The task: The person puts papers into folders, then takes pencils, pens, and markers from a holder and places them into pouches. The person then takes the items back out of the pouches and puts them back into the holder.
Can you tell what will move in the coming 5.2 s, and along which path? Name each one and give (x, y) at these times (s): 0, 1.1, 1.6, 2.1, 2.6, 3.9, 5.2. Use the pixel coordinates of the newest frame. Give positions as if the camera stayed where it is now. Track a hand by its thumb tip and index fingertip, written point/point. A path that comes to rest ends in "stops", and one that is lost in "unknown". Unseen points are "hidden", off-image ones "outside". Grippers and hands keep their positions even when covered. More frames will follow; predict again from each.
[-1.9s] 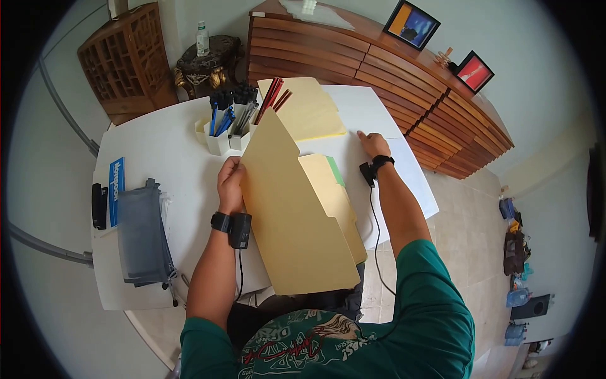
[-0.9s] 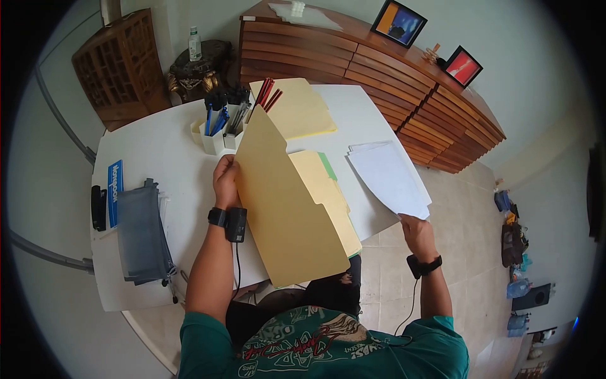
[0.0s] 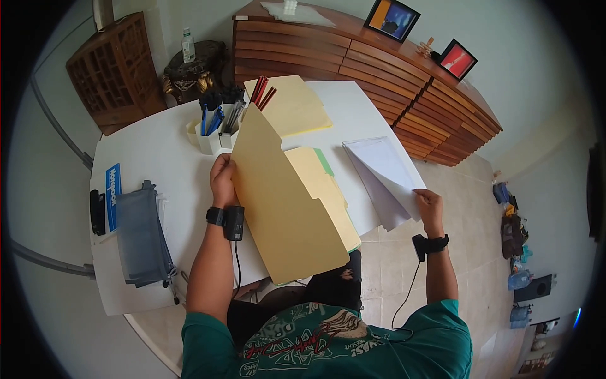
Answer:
manila folder: (289, 204) (245, 220) (244, 222) (249, 229) (261, 217) (288, 208) hidden
white paper sheet: (388, 171) (293, 229) (289, 221) (286, 213) (296, 202) hidden hidden
manila folder: (296, 106) (296, 106) (296, 106) (296, 106) (296, 106) (278, 106) (288, 216)
left hand: (231, 161)/(236, 156) (224, 162)/(224, 162) (228, 161)/(230, 162) (226, 160)/(226, 161) (231, 159)/(231, 158) (242, 172)/(246, 163) (258, 174)/(254, 160)
right hand: (419, 196)/(413, 194) (349, 254)/(342, 246) (327, 222)/(318, 211) (340, 244)/(338, 206) (327, 269)/(321, 220) (307, 133)/(303, 119) (331, 264)/(314, 257)

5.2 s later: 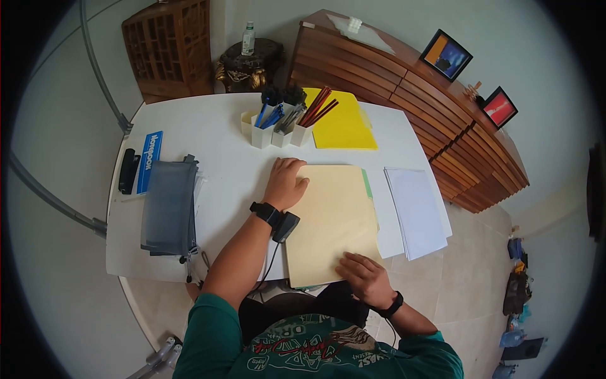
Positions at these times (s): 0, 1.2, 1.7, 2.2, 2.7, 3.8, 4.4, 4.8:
manila folder: (331, 223) (328, 220) (309, 221) (274, 215) (290, 238) (326, 220) (325, 221) (315, 228)
white paper sheet: (417, 210) (416, 210) (410, 199) (327, 223) (325, 223) hidden hidden hidden
yellow folder: (341, 121) (341, 121) (341, 121) (341, 121) (341, 121) (338, 118) (366, 116) (390, 202)
left hand: (303, 178)/(303, 164) (278, 156)/(283, 152) (265, 157)/(271, 164) (270, 158)/(272, 164) (278, 157)/(278, 160) (293, 172)/(292, 164) (293, 170)/(291, 163) (301, 173)/(299, 155)
right hand: (354, 279)/(341, 268) (419, 255)/(417, 241) (444, 238)/(440, 232) (362, 263)/(360, 252) (350, 312)/(349, 314) (347, 150)/(347, 132) (404, 142)/(395, 134) (399, 244)/(393, 243)

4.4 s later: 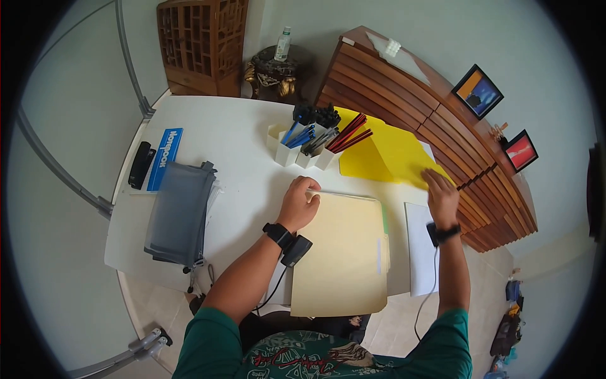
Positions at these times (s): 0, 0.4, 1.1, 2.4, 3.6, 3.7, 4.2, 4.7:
yellow folder: (398, 152) (411, 249) (330, 259) (316, 258) (302, 251) (301, 250) (310, 248) (359, 248)
white paper sheet: (420, 251) (420, 251) (420, 251) (431, 235) (354, 256) (354, 256) (359, 257) hidden
left hand: (315, 196)/(315, 189) (324, 201)/(324, 181) (311, 194)/(313, 188) (288, 175)/(298, 176) (283, 204)/(288, 206) (284, 201)/(289, 204) (314, 186)/(319, 190) (317, 194)/(320, 182)
right hand: (431, 185)/(424, 175) (410, 289)/(405, 288) (370, 304)/(377, 297) (430, 275)/(433, 273) (327, 316)/(327, 307) (323, 320)/(324, 309) (322, 322)/(318, 306) (405, 307)/(417, 290)

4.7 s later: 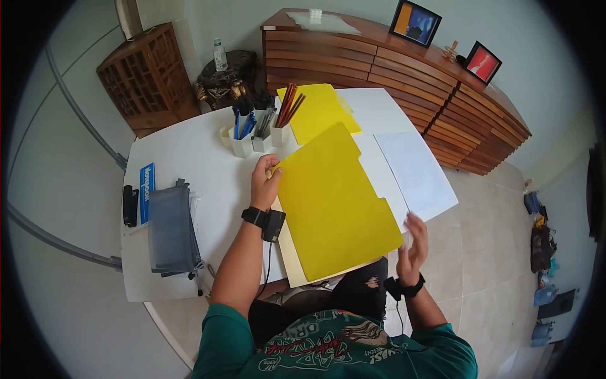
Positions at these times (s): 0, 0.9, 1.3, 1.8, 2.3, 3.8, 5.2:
yellow folder: (336, 204) (332, 211) (327, 214) (320, 214) (317, 214) (329, 214) (332, 219)
right hand: (398, 244)/(403, 223) (359, 271)/(364, 220) (360, 267)/(359, 218) (368, 261)/(363, 215) (372, 255)/(366, 213) (325, 146)/(320, 127) (327, 144)/(325, 134)

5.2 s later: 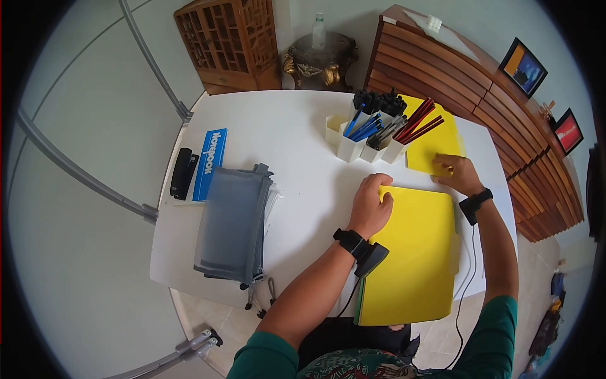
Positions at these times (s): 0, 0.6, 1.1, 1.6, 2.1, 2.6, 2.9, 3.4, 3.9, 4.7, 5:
yellow folder: (409, 256) hidden hidden (410, 254) (431, 317) stops
yellow folder: (434, 140) (433, 140) (434, 138) (451, 143) (474, 230) (415, 251) (402, 253) (398, 250) stops
white paper sheet: (475, 256) (475, 256) (475, 256) (475, 256) (475, 256) (475, 256) (475, 256) (500, 232) (499, 234) stops
right hand: (438, 178)/(438, 165) (441, 175)/(437, 163) (441, 169)/(438, 166) (485, 164)/(484, 158) (461, 298)/(459, 295) (398, 315)/(374, 324) (396, 325)/(372, 364) (477, 268)/(492, 244) (487, 270)/(493, 255) (494, 278)/(496, 266) (492, 284)/(489, 273)

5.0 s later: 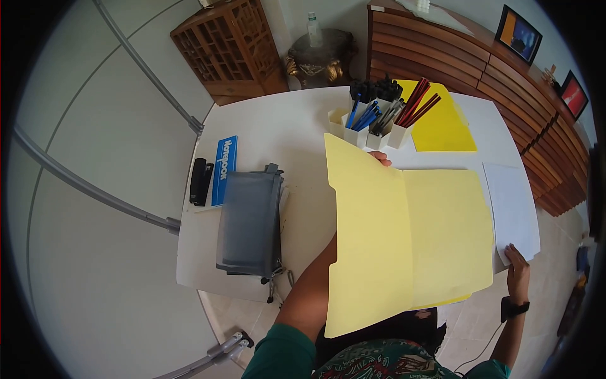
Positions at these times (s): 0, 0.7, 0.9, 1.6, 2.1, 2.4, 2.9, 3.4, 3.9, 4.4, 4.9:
yellow folder: (410, 237) (409, 237) (409, 237) (405, 239) (395, 238) (397, 239) (400, 239) (397, 235) stops
white paper sheet: (511, 210) (511, 207) (512, 207) (471, 221) (444, 231) stops
left hand: (366, 161)/(376, 156) (368, 159)/(379, 155) (368, 158)/(379, 154) (370, 156)/(380, 152) (366, 163)/(377, 159) (367, 165)/(379, 161) (381, 174)/(392, 169) (384, 164)/(394, 158) (383, 166)/(393, 158) (388, 165)/(395, 159) (388, 163)/(397, 159)
right hand: (514, 262)/(510, 251) (512, 262)/(514, 257) (510, 262)/(514, 260) (459, 287)/(460, 282) (419, 298)/(419, 290) (423, 303)/(425, 295) (414, 312)/(412, 297) (411, 314)/(410, 297) (411, 314)/(409, 297) (411, 313)/(409, 293) (409, 314)/(409, 290)

